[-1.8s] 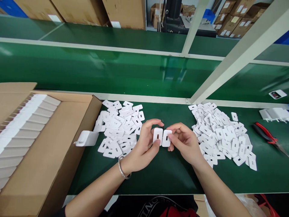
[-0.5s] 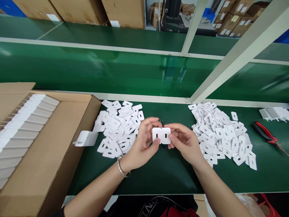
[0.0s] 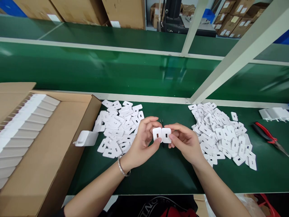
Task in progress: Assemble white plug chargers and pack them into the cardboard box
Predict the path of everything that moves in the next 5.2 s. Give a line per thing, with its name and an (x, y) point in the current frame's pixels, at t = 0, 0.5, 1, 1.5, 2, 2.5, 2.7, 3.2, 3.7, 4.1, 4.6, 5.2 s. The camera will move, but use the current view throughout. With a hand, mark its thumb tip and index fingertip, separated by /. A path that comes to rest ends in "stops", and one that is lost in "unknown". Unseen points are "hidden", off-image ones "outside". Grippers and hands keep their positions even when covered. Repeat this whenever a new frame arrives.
white slotted cover plate: (157, 135) (158, 133) (158, 133) (157, 133) (156, 136) (157, 140) stops
white slotted cover plate: (167, 135) (168, 135) (167, 135) (167, 134) (165, 135) (168, 139) stops
left hand: (162, 138)/(159, 120) (163, 135)/(161, 133) (163, 134)/(161, 133) (164, 134)/(159, 134) (164, 135)/(155, 137) (161, 138)/(162, 139) stops
right hand: (168, 135)/(165, 128) (169, 135)/(169, 133) (168, 134)/(167, 131) (168, 133)/(166, 130) (165, 134)/(162, 131) (169, 137)/(163, 137) stops

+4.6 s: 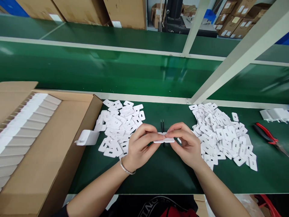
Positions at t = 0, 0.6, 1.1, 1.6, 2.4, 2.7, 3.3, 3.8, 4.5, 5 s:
white slotted cover plate: (158, 141) (159, 141) (159, 141) (159, 141) (159, 140) (159, 140) (159, 139) (159, 139) (159, 132) (157, 127)
white slotted cover plate: (169, 140) (170, 140) (170, 140) (170, 140) (169, 140) (169, 139) (169, 138) (169, 136) (171, 132) (168, 132)
left hand: (161, 137)/(165, 137) (161, 137)/(164, 138) (161, 137)/(165, 137) (161, 136)/(165, 137) (161, 136)/(165, 137) (161, 136)/(165, 137) (162, 136)/(165, 136) (162, 136)/(164, 136) (161, 129)/(158, 133) (158, 125)/(159, 129)
right hand: (170, 138)/(164, 137) (170, 138)/(164, 137) (169, 138)/(165, 137) (170, 138)/(165, 137) (170, 137)/(165, 137) (170, 137)/(165, 137) (169, 137)/(164, 136) (169, 136)/(166, 138) (168, 129)/(167, 131) (165, 130)/(165, 134)

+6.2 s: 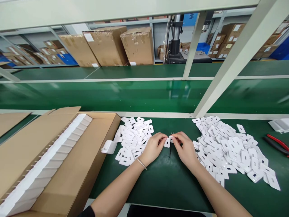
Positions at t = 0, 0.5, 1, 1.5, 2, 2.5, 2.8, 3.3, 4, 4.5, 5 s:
white slotted cover plate: (173, 139) (171, 142) (171, 143) (171, 143) (171, 144) (170, 145) (169, 145) (174, 143) (169, 138) (169, 134) (170, 137)
left hand: (166, 137)/(168, 140) (166, 135)/(166, 138) (166, 136)/(166, 138) (167, 136)/(166, 138) (168, 138)/(165, 140) (169, 139)/(166, 140) (168, 139)/(167, 140) (165, 134)/(164, 135) (170, 138)/(169, 135) (170, 138)/(166, 136) (167, 140)/(166, 135)
right hand: (173, 136)/(169, 138) (173, 135)/(168, 137) (172, 135)/(168, 137) (172, 136)/(167, 138) (172, 136)/(168, 139) (170, 138)/(166, 142) (170, 137)/(166, 141) (172, 135)/(170, 139) (174, 140)/(170, 141) (170, 142)/(167, 139) (173, 137)/(169, 140)

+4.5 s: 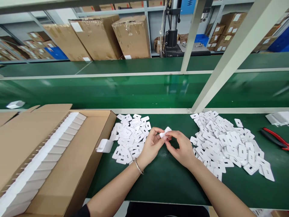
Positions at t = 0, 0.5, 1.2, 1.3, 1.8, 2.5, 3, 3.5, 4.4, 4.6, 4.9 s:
white slotted cover plate: (163, 134) (167, 136) (168, 137) (168, 137) (168, 138) (167, 137) (167, 137) (168, 137) (168, 139) (168, 139) (168, 141)
white slotted cover plate: (167, 131) (168, 134) (168, 135) (168, 135) (168, 136) (168, 136) (168, 137) (168, 137) (168, 138) (168, 138) (168, 141)
right hand: (168, 139)/(165, 136) (170, 134)/(167, 137) (172, 135)/(169, 136) (172, 135)/(169, 136) (171, 135)/(168, 136) (171, 135)/(168, 137) (171, 135)/(169, 138) (171, 135)/(168, 138) (172, 137)/(168, 138) (172, 139)/(168, 140) (172, 144)/(167, 143)

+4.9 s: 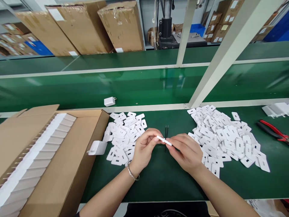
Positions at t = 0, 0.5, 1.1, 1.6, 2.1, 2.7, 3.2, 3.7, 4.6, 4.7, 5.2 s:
white slotted cover plate: (164, 140) (164, 161) (165, 157) (134, 124) hidden hidden hidden hidden hidden hidden hidden
white slotted cover plate: (164, 140) (165, 161) (166, 156) (179, 125) (182, 124) (201, 120) (247, 69) hidden (156, 129) (156, 132) hidden
white plug charger body: (110, 101) (110, 101) (110, 101) (110, 101) (169, 99) (179, 88) hidden hidden hidden hidden hidden
left hand: (158, 136)/(161, 137) (154, 157)/(157, 161) (156, 158)/(158, 160) (139, 126)/(139, 124) (164, 103)/(160, 96) (173, 94)/(160, 84) unknown
right hand: (169, 143)/(163, 143) (172, 160)/(164, 157) (176, 158)/(168, 151) (179, 126)/(180, 127) (182, 125)/(185, 126) (209, 116)/(195, 113) (266, 67)/(245, 46) unknown

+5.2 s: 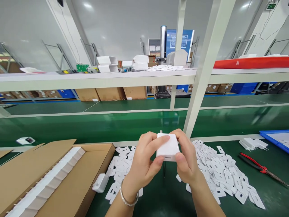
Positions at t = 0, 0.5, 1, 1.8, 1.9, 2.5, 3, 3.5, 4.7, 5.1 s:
white slotted cover plate: (168, 157) (170, 168) (170, 156) (171, 160) (171, 161) (172, 164) (175, 161) hidden (165, 151) (168, 150)
white plug charger body: (168, 146) (168, 154) (169, 144) (175, 155) (174, 157) (170, 151) (174, 149) (173, 153) (165, 146) (168, 144)
left hand: (163, 158)/(170, 137) (167, 171)/(172, 148) (167, 160)/(165, 139) (174, 175)/(166, 148) (172, 179)/(165, 149) (170, 171)/(162, 149) (174, 166)/(166, 146) (173, 173)/(164, 150) (152, 147)/(157, 153) (163, 146)/(160, 148)
right hand: (174, 151)/(167, 145) (180, 166)/(167, 151) (167, 159)/(166, 138) (191, 171)/(171, 147) (188, 173)/(171, 148) (183, 159)/(167, 146) (179, 162)/(171, 143) (178, 166)/(169, 145) (175, 151)/(171, 149) (174, 143)/(170, 146)

